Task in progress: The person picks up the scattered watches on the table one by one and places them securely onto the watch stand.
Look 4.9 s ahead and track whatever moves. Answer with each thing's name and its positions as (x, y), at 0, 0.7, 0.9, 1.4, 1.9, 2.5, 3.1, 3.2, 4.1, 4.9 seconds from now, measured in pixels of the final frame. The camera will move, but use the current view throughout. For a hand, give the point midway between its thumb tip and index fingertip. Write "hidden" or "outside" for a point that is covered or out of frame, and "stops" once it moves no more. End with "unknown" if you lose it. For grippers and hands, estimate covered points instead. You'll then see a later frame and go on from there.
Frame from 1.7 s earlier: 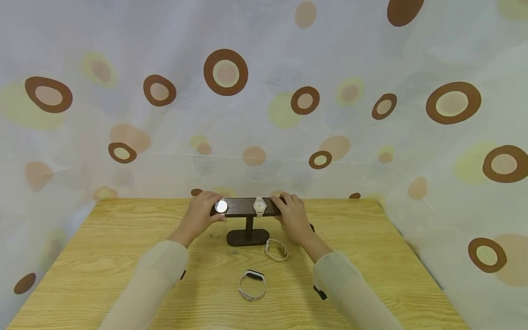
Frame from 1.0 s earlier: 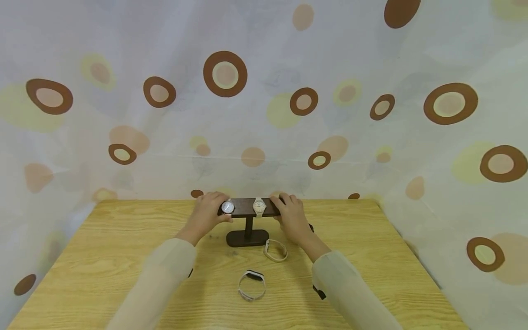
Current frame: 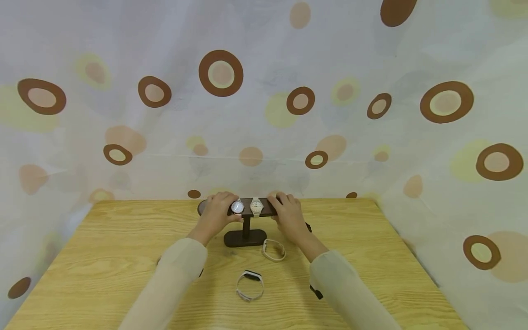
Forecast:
cream watch with angular white face: (273, 249) (273, 249) (273, 249) (273, 249) (273, 249) (273, 249) (273, 249) (273, 249) (267, 244) (249, 246)
left hand: (248, 207) (251, 207) (251, 208) (250, 207) (239, 206) (215, 207) (216, 223) (220, 226) (256, 244) (260, 242)
right hand: (275, 205) (275, 205) (275, 206) (275, 205) (275, 206) (282, 208) (294, 223) (289, 228) (270, 239) (259, 238)

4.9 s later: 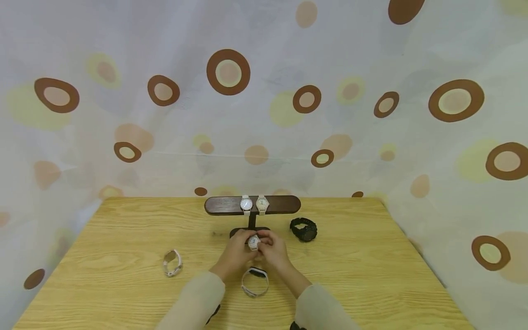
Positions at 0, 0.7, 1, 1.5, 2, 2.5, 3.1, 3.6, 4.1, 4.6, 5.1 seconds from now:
cream watch with angular white face: (254, 243) (246, 245) (239, 243) (222, 240) (204, 233) (193, 219) (196, 207) (205, 204) (209, 205) stops
left hand: (265, 239) (257, 242) (249, 239) (233, 237) (216, 230) (206, 217) (210, 206) (219, 202) (221, 202) stops
right hand: (264, 235) (257, 236) (260, 237) (280, 234) (294, 225) (297, 206) (289, 203) (283, 203) stops

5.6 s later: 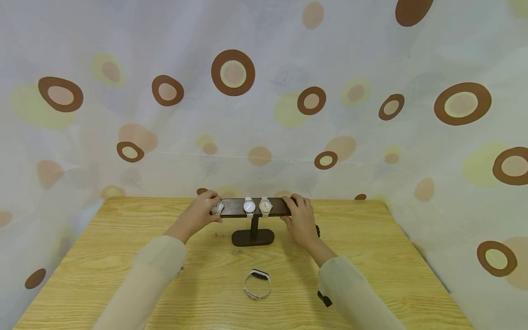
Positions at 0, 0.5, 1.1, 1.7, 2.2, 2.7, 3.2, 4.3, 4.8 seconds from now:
cream watch with angular white face: (218, 208) (222, 207) (226, 207) (230, 207) (234, 207) stops
left hand: (230, 207) (234, 206) (237, 206) (241, 206) (246, 206) (247, 206) (248, 205) (221, 207) (232, 234)
right hand: (286, 205) (287, 205) (286, 205) (287, 205) (287, 206) (287, 205) (287, 205) (295, 211) (281, 254)

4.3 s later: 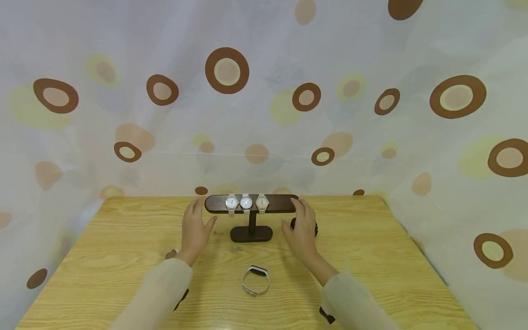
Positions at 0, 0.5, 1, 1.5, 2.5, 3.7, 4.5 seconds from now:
fitness band with black screen and pale strap: (257, 279) (257, 279) (256, 279) (256, 273) (257, 255) (276, 245) (293, 235)
left hand: (219, 205) (230, 231) (249, 255) (255, 261) (261, 257) (234, 236) (218, 205)
right hand: (292, 207) (279, 251) (269, 269) (269, 263) (264, 245) (279, 242) (297, 231)

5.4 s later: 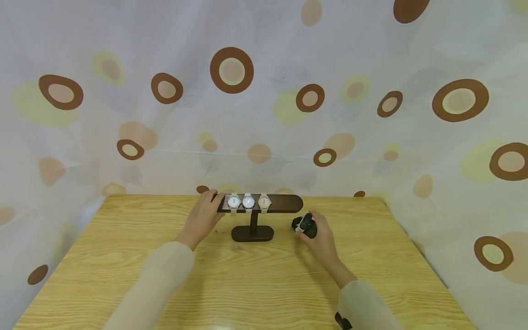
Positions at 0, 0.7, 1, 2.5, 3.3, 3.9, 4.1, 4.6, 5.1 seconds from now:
fitness band with black screen and pale strap: (304, 223) (302, 213) (299, 209) (281, 205) stops
left hand: (233, 202) (232, 202) (232, 201) (232, 201) (232, 201) (228, 201) (222, 203) (197, 222) (189, 247)
right hand: (307, 220) (304, 210) (302, 205) (284, 204) (280, 203) (280, 203) (280, 202) (279, 204) (257, 241)

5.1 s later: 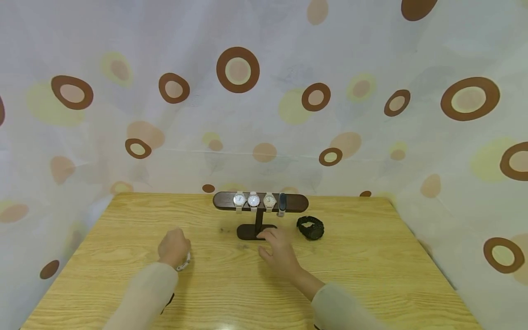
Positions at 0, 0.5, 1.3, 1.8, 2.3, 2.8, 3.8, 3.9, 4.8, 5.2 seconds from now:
white watch with rose-gold rim: (183, 261) (204, 253) (237, 240) (250, 243) (250, 242) (248, 245) (230, 236) (226, 233) (207, 214) (208, 205)
left hand: (195, 244) (198, 246) (245, 236) (255, 241) (255, 240) (257, 241) (240, 233) (236, 231) (218, 213) (220, 204)
right hand: (262, 239) (255, 250) (258, 239) (260, 234) (261, 233) (259, 234) (284, 225) (290, 222) (297, 203) (296, 202)

